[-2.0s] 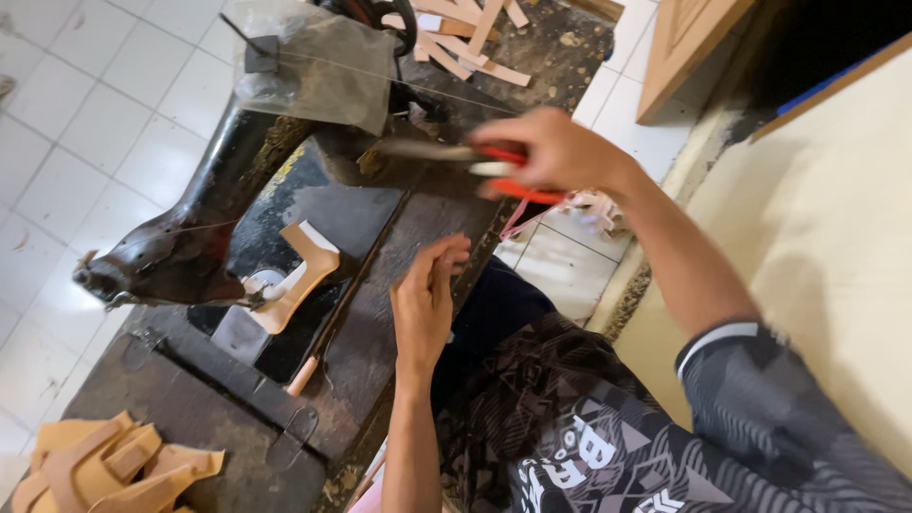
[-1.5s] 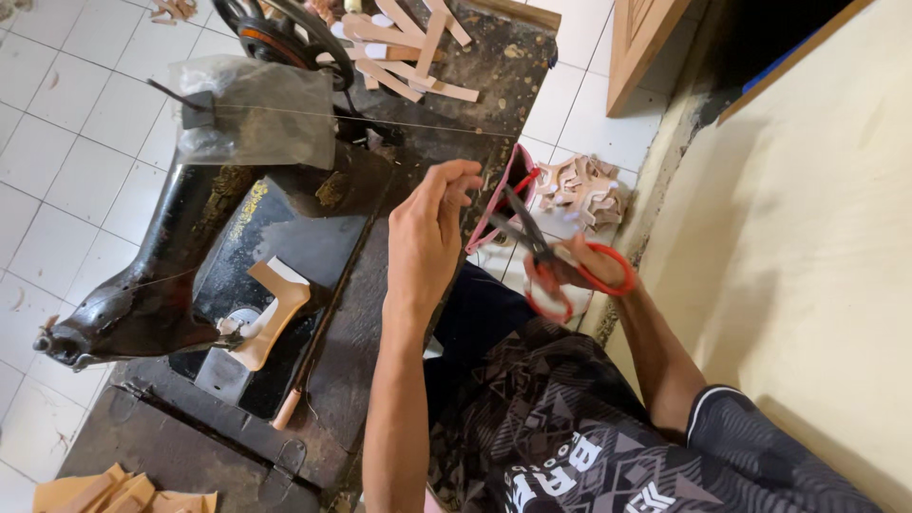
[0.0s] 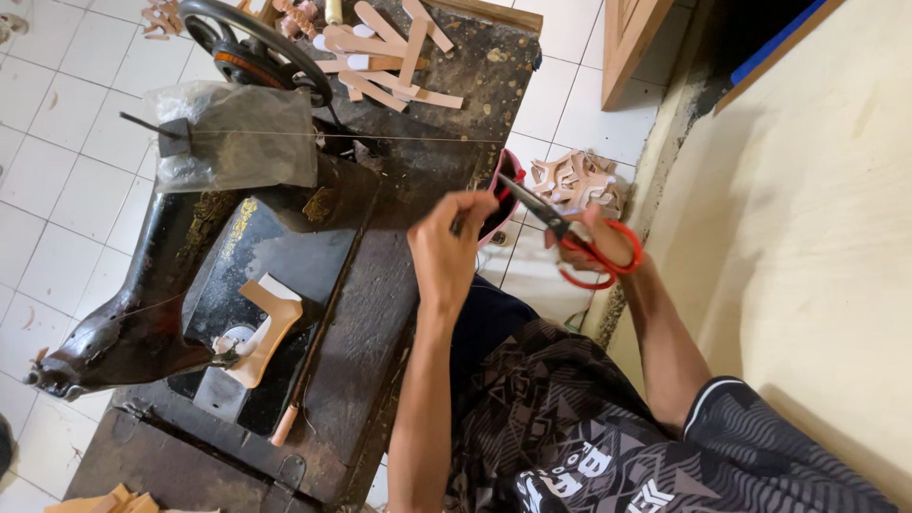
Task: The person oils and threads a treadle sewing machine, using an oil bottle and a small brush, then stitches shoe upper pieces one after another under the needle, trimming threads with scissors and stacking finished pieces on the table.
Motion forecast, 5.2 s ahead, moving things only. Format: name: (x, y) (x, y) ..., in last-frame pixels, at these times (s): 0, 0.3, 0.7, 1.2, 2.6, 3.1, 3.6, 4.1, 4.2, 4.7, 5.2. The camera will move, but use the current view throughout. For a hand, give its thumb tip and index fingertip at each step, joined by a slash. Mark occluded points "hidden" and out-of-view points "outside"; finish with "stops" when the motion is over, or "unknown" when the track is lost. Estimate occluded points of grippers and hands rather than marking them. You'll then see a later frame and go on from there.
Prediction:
red-handled scissors: (577, 239) (574, 214) (418, 211) (377, 208) stops
tan shoe upper piece with white lining: (271, 328) (271, 328) (271, 328) (257, 314) (251, 297) (254, 307) (245, 306) (247, 285) stops
left hand: (482, 213)/(483, 200) (537, 348)/(549, 312) (435, 343)/(425, 325) (271, 347)/(254, 340) (269, 321)/(245, 308) (276, 334)/(256, 324) (271, 329)/(264, 327) (250, 310)/(243, 308) (247, 308)/(239, 304) stops
right hand: (592, 212)/(548, 255) (550, 243)/(533, 202) (415, 214)/(396, 201) (331, 274)/(303, 241) (276, 315)/(270, 298) (285, 314)/(269, 302) (277, 313)/(256, 305) (271, 291)/(259, 283) (269, 289)/(259, 280) (271, 290)/(264, 282) (261, 294)/(247, 287)

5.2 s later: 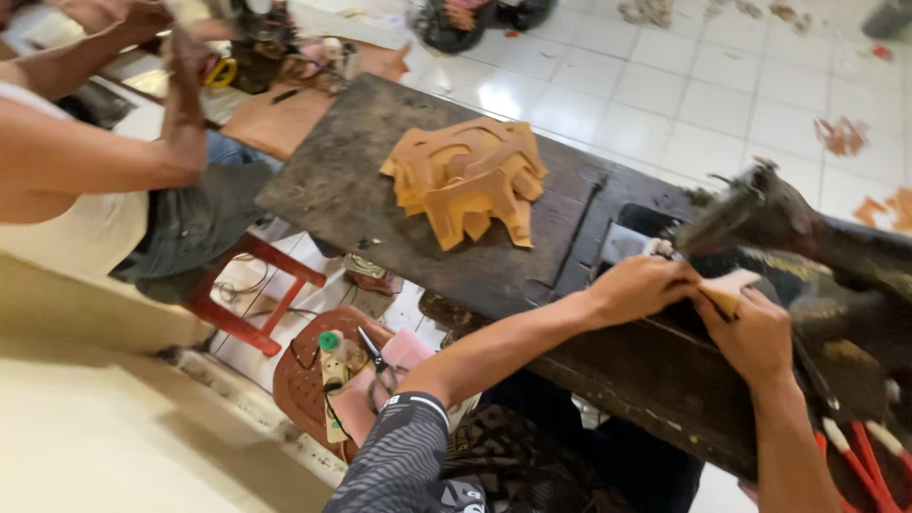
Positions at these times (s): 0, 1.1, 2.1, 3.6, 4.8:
tan shoe upper piece with white lining: (722, 288) (725, 288) (722, 290) (676, 310) (656, 315)
left hand: (695, 288)/(695, 279) (697, 292)/(700, 276) (693, 292)/(694, 278) (648, 331)/(669, 311) (632, 303)/(646, 297)
right hand: (697, 296)/(704, 284) (703, 300)/(713, 289) (696, 305)/(705, 293) (700, 281)/(692, 269) (698, 280)/(690, 269)

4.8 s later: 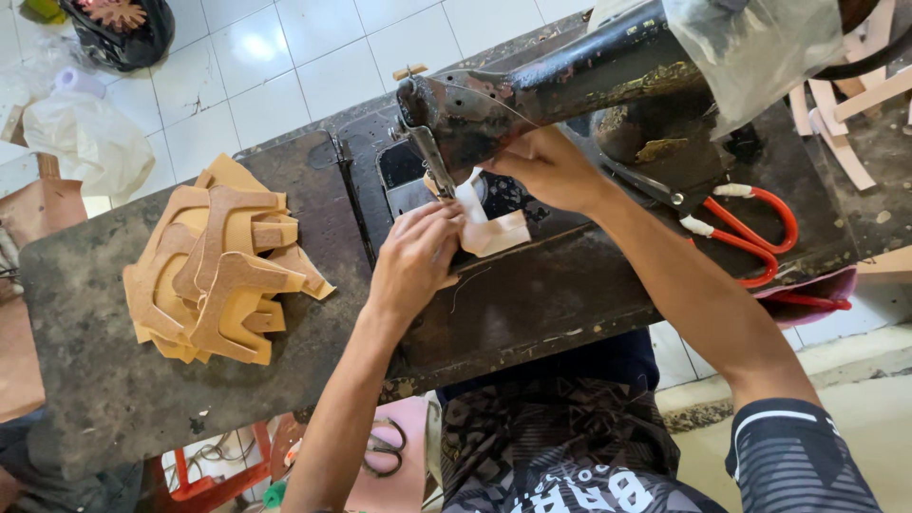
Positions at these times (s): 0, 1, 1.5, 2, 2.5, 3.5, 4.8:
tan shoe upper piece with white lining: (482, 227) (478, 215) (475, 219) (472, 215) (473, 207) (479, 184) (481, 180)
left hand: (454, 234)/(459, 221) (472, 245)/(468, 230) (474, 261)/(478, 235) (470, 265)/(478, 231) (458, 252)/(476, 216) (440, 218)/(454, 208) (446, 214)/(433, 184)
right hand: (487, 161)/(476, 153) (508, 248)/(493, 236) (513, 256)/(510, 243) (511, 253)/(504, 237) (512, 240)/(499, 223) (501, 250)/(480, 233) (484, 203)/(478, 200)

